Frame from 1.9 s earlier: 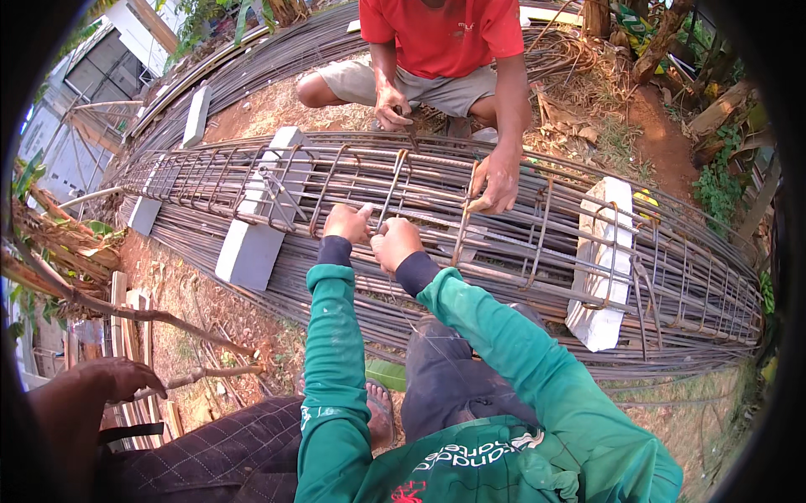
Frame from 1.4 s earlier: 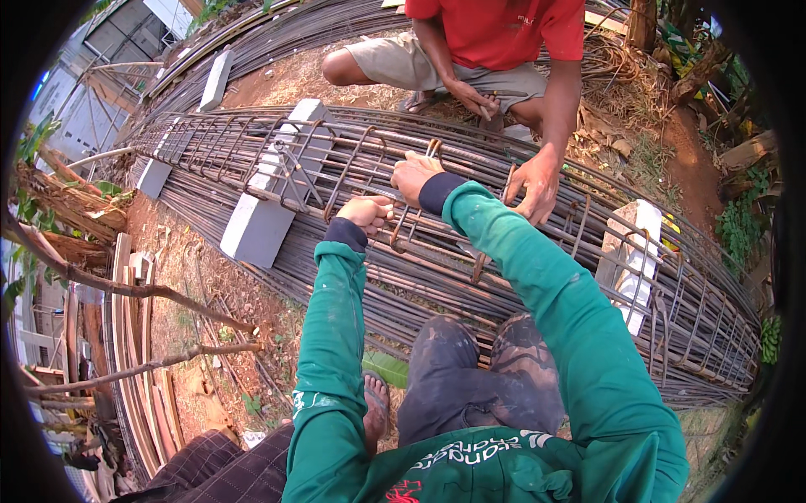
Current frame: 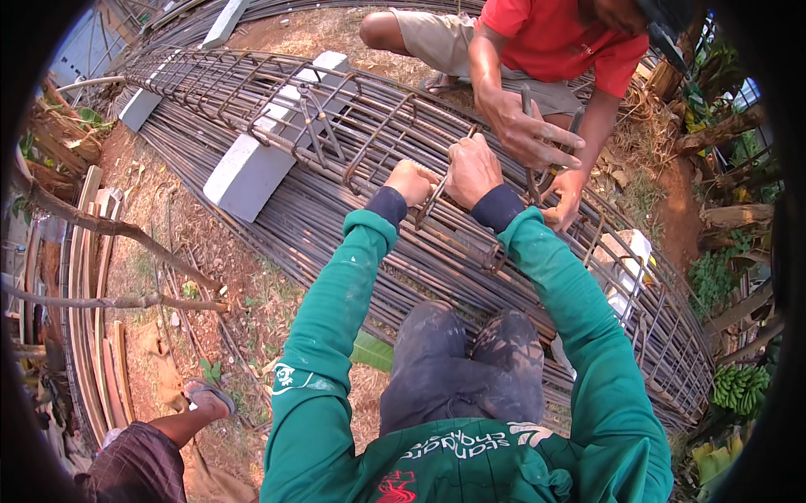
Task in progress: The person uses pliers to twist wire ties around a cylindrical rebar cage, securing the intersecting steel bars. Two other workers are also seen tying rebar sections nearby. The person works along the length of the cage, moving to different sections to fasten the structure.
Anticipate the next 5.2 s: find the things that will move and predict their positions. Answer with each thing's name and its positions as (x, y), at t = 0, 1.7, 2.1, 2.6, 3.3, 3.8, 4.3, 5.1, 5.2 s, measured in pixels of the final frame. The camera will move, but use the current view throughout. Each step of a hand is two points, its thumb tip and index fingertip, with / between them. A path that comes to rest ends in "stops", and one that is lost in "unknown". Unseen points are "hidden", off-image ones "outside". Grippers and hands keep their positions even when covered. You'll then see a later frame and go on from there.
thin piece of tie wire: (441, 181) (444, 189) (440, 184) (442, 172) (448, 173) (443, 199) (429, 187) (394, 165) (388, 165)
left hand: (433, 186)/(439, 183) (441, 194)/(431, 191) (431, 197)/(423, 192) (432, 170)/(435, 176) (448, 182)/(442, 173) (443, 179)/(443, 171) (415, 195)/(421, 165) (390, 163)/(392, 155) (386, 163)/(387, 155)
right hand: (455, 165)/(456, 163) (457, 177)/(460, 176) (444, 188)/(447, 183) (434, 175)/(444, 177) (442, 149)/(446, 160) (443, 210)/(445, 203) (470, 269)/(474, 244) (615, 370)/(640, 349) (615, 370)/(639, 348)

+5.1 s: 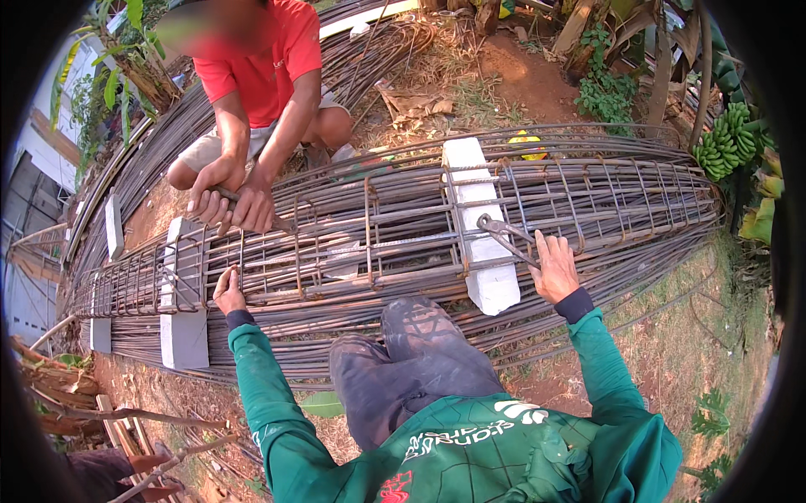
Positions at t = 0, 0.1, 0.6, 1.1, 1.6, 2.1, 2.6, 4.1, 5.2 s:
steel tying pliers: (509, 238) (509, 238) (511, 239) (338, 303) (245, 251) (213, 252) (201, 260) (232, 283) (218, 299)
thin piece of tie wire: (237, 270) (234, 273) (237, 270) (250, 258) (248, 250) (246, 249) (244, 252) (269, 253) (260, 264)
left hand: (233, 272)/(231, 266) (231, 273)/(230, 267) (231, 274)/(230, 268) (247, 262)/(248, 258) (247, 252)/(247, 249) (245, 251)/(244, 252) (241, 252)/(242, 248) (266, 236)/(267, 249) (256, 256)/(265, 266)
right hand: (536, 270)/(541, 230) (536, 270)/(539, 230) (547, 263)/(538, 226) (425, 293)/(411, 285) (291, 234)/(295, 221) (256, 235)/(253, 213) (243, 240)/(247, 226) (293, 291)/(286, 264) (269, 295)/(293, 295)

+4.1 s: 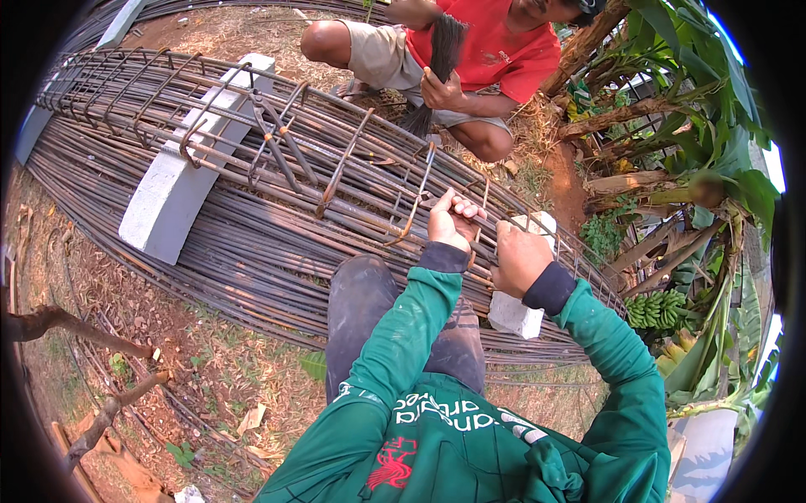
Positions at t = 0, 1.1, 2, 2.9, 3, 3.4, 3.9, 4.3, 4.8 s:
steel tying pliers: (476, 226) (477, 243) (464, 184) (473, 201) (471, 202) (477, 214) (470, 205) (470, 206) (476, 243)
left hand: (448, 187)/(452, 202) (436, 198)/(450, 218) (437, 170)/(453, 173) (439, 175)/(462, 189) (433, 180)/(461, 191) (442, 181)/(458, 201) (438, 182)/(464, 194) (429, 181)/(456, 193) (446, 191)/(473, 204)
right hand: (499, 266)/(506, 241) (483, 258)/(497, 269) (496, 168)/(490, 159) (507, 214)/(515, 197) (504, 219)/(514, 208) (503, 249)/(517, 216) (497, 224)/(518, 232) (498, 238)/(513, 205) (488, 265)/(479, 284)

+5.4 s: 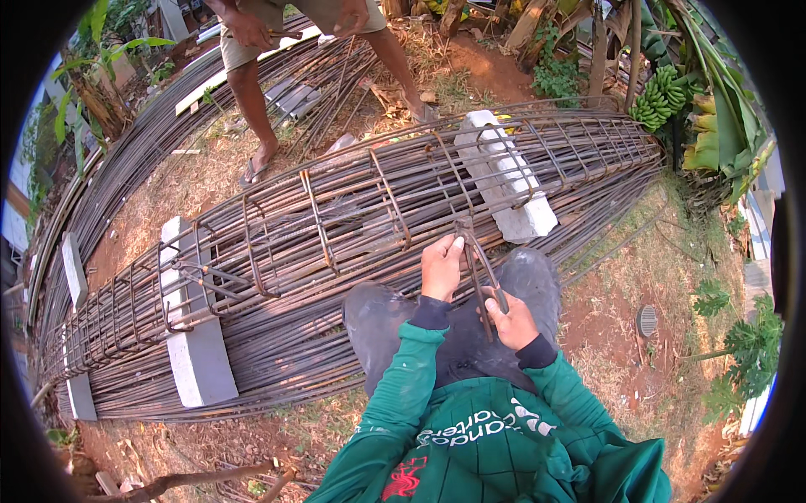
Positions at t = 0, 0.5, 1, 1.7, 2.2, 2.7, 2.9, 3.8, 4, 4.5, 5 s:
steel tying pliers: (480, 274) (436, 272) (477, 265) (451, 244) (443, 261) (462, 252) (461, 262) (478, 258) (473, 271) (525, 356) (603, 343)
thin piece of tie wire: (458, 244) (397, 268) (437, 269) (444, 257) (410, 257) hidden hidden (451, 264) (440, 274) hidden hidden
left hand: (458, 239)/(468, 239) (382, 260)/(385, 250) (422, 252)/(426, 246) (441, 253)/(439, 244) (408, 248)/(403, 240) (421, 244)/(426, 245) (430, 249)/(436, 252) (423, 252)/(425, 253) (423, 268)/(425, 270) (494, 369)/(503, 372) (547, 369)/(545, 363)
right hand: (485, 302)/(478, 295) (461, 302)/(445, 299) (492, 299)/(475, 296) (474, 286)/(475, 267) (462, 293)/(459, 277) (480, 287)/(475, 276) (483, 292)/(475, 284) (491, 285)/(487, 280) (485, 301)/(481, 296) (551, 375)/(548, 369) (626, 361)/(623, 357)

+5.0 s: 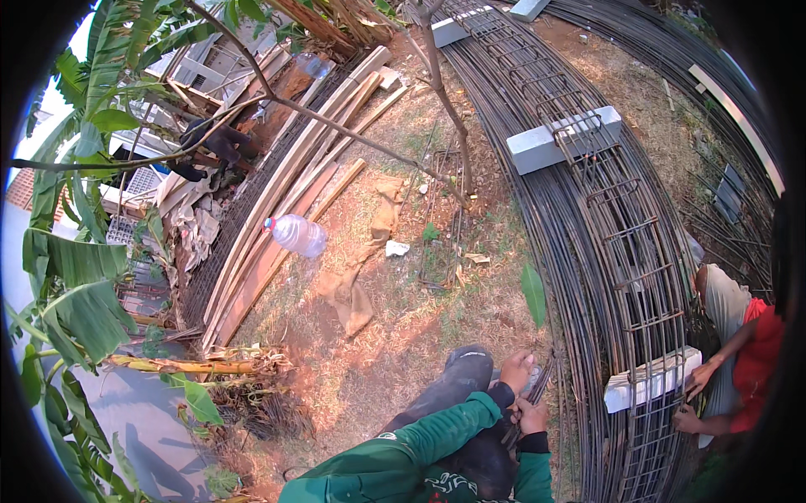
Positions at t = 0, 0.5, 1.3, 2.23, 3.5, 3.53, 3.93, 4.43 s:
steel tying pliers: (534, 390) (515, 435) outside outside outside stops
thin piece of tie wire: hidden hidden hidden hidden outside outside (643, 499) (644, 499)
left hand: (532, 357)/(535, 358) (504, 407)/(505, 404) (489, 454)/(491, 457) outside outside outside (652, 493)/(653, 489) (649, 497)/(650, 492)
right hand: (518, 399)/(521, 398) (498, 446)/(496, 450) outside outside outside outside outside outside

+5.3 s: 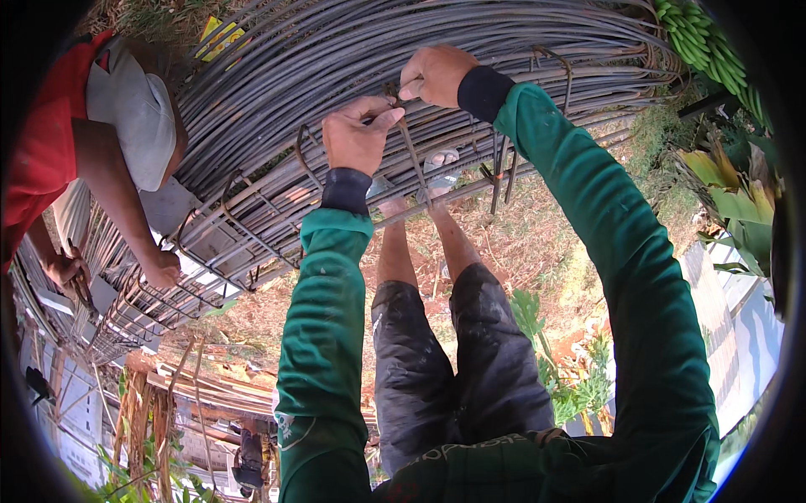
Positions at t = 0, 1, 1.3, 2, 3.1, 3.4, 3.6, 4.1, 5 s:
steel tying pliers: (504, 166) (504, 166) (504, 166) (504, 166) (523, 167) (514, 148) (511, 129) (442, 62) (407, 70)
thin piece of tie wire: (398, 98) (402, 106) (409, 118) (389, 87) (392, 105) (485, 150) (491, 120) (452, 92) (429, 90)
left hand: (396, 111)/(390, 105) (405, 111)/(392, 107) (405, 116)/(396, 110) (411, 111)/(377, 85) (402, 120)/(389, 99) (486, 154)/(485, 145) (491, 119)/(505, 109) (458, 92)/(464, 73) (428, 85)/(431, 68)
right hand: (406, 92)/(407, 86) (434, 149)/(425, 125) (428, 130)/(426, 135) (400, 75)/(409, 68) (509, 188)/(523, 175) (563, 178)/(557, 168) (554, 128)/(551, 107) (506, 66)/(473, 25) (451, 46)/(426, 25)

